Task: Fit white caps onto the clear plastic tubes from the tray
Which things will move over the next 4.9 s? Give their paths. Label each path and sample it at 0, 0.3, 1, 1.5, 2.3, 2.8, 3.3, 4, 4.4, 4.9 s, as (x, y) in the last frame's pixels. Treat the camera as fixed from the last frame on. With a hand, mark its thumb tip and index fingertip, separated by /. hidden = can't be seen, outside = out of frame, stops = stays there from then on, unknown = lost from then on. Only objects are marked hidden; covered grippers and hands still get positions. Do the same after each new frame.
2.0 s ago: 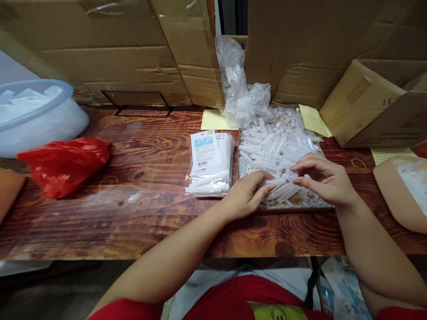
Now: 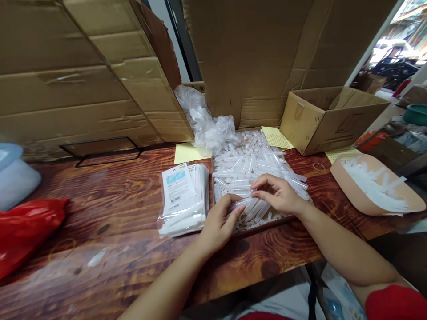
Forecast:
clear plastic tube: (244, 200) (243, 198) (239, 203) (243, 207) (244, 204) (246, 203) (282, 159) hidden hidden hidden
left hand: (242, 206)/(242, 205) (240, 205)/(240, 207) (240, 206)/(237, 207) (243, 209)/(237, 209) (243, 208)/(237, 209) (245, 217)/(240, 225) (238, 204)/(245, 192) (245, 210)/(249, 204) (262, 210)/(261, 198) (256, 202)/(254, 199)
right hand: (251, 195)/(252, 192) (259, 194)/(255, 190) (251, 201)/(248, 198) (252, 206)/(249, 205) (249, 204)/(252, 205) (246, 200)/(261, 211) (278, 162)/(280, 161) (278, 208)/(275, 214) (277, 211)/(269, 217) (271, 210)/(268, 212)

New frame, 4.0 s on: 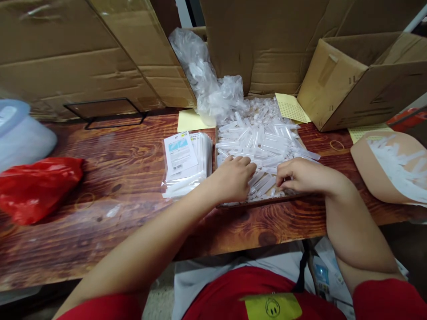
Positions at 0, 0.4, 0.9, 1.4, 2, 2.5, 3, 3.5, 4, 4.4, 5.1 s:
clear plastic tube: hidden hidden hidden (232, 158) (205, 176) (212, 174) (214, 176) (212, 174) (191, 170) (205, 176) (217, 173)
left hand: (247, 183)/(251, 178) (265, 185)/(265, 174) (259, 177)/(258, 174) (242, 167)/(247, 166) (230, 156)/(243, 169) (239, 168)/(229, 170) (232, 166)/(227, 175) (238, 166)/(228, 172) (226, 159)/(223, 166) (236, 167)/(230, 170) (236, 168)/(230, 171)
right hand: (283, 185)/(279, 191) (281, 188)/(271, 193) (274, 186)/(270, 188) (268, 183)/(266, 185) (256, 182)/(247, 179) (259, 183)/(246, 179) (257, 172)/(253, 169) (250, 168)/(252, 167) (272, 183)/(262, 182) (259, 165)/(262, 160) (256, 168)/(255, 168)

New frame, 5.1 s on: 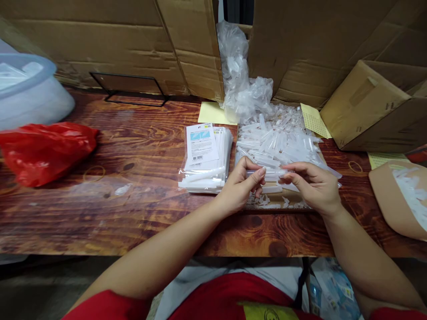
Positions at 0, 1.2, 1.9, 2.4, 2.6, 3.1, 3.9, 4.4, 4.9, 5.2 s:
clear plastic tube: (266, 173) (265, 178) (310, 152) (348, 177) (377, 195) stops
clear plastic tube: hidden hidden hidden hidden (259, 169) (275, 171) (274, 176) (259, 167) (267, 169) (272, 173)
left hand: (271, 170)/(257, 172) (271, 177)/(260, 177) (261, 181)/(263, 182) (266, 181)/(264, 178) (262, 170)/(260, 168) (268, 176)/(269, 176) (270, 181)/(270, 179) (262, 168)/(260, 169) (265, 174)/(263, 174) (269, 177)/(268, 178)
right hand: (285, 174)/(282, 174) (279, 177)/(279, 183) (306, 154)/(310, 144) (289, 198)/(281, 205) (289, 196)/(281, 201) (293, 166)/(293, 160) (282, 175)/(287, 176) (313, 201)/(294, 210) (295, 173)/(289, 167) (286, 175)/(280, 169)

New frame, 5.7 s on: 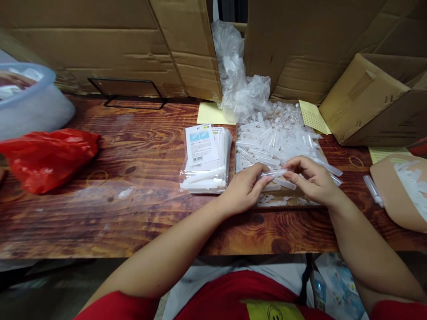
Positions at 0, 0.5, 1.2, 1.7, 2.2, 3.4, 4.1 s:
clear plastic tube: (274, 173) (276, 174) (275, 177) (319, 140) hidden hidden hidden
left hand: (272, 178)/(269, 179) (274, 178)/(269, 183) (273, 182)/(268, 184) (259, 172)/(260, 156) (259, 175)/(262, 177) (243, 169)/(247, 163) (256, 180)/(257, 174)
right hand: (284, 172)/(284, 173) (281, 174)/(282, 177) (279, 176)/(280, 180) (316, 144)/(321, 138) (380, 171)/(378, 171) (271, 192)/(269, 190) (272, 188)/(270, 190)

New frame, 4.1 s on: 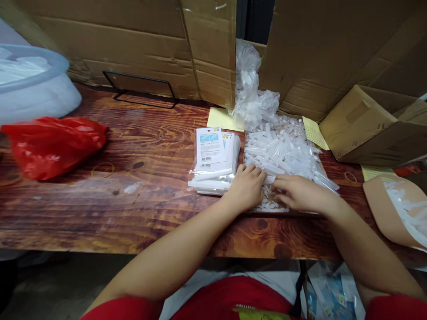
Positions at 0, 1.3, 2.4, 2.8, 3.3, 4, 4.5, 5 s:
clear plastic tube: (269, 179) (260, 169) (267, 174) (271, 180) (260, 174) (263, 175) (273, 178) (271, 179)
left hand: (262, 186)/(263, 181) (274, 176)/(269, 169) (273, 176)/(271, 175) (274, 180)/(274, 179) (268, 172)/(267, 171) (268, 175)/(269, 174) (261, 185)/(270, 176) (266, 186)/(272, 170)
right hand: (277, 195)/(275, 197) (273, 183)/(268, 181) (286, 174)/(285, 177) (286, 178)/(287, 181) (281, 185)/(276, 189) (290, 174)/(291, 174) (287, 182)/(284, 180) (284, 181)/(282, 183)

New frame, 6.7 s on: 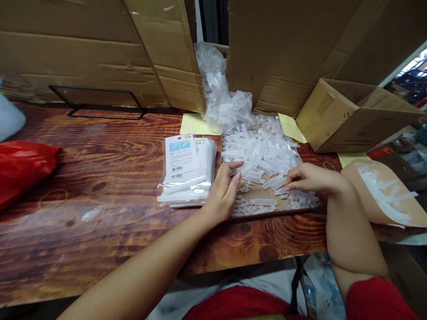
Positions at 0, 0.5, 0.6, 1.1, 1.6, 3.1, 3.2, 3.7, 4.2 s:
clear plastic tube: (237, 172) (238, 177) (238, 177) (239, 172) (244, 172) (243, 174) (243, 174) (244, 174) (284, 151)
left hand: (239, 174)/(242, 166) (245, 178)/(242, 166) (246, 178)/(241, 166) (250, 176)/(241, 166) (251, 175)/(241, 166) (250, 175)/(241, 170) (251, 175)/(240, 170) (250, 177)/(243, 172) (241, 173)/(243, 167)
right hand: (284, 188)/(286, 190) (288, 196)/(286, 200) (285, 195)/(284, 199) (273, 174)/(279, 168) (265, 177)/(269, 172) (256, 177)/(262, 183) (255, 175)/(262, 184) (254, 179)/(256, 180) (285, 152)/(286, 146)

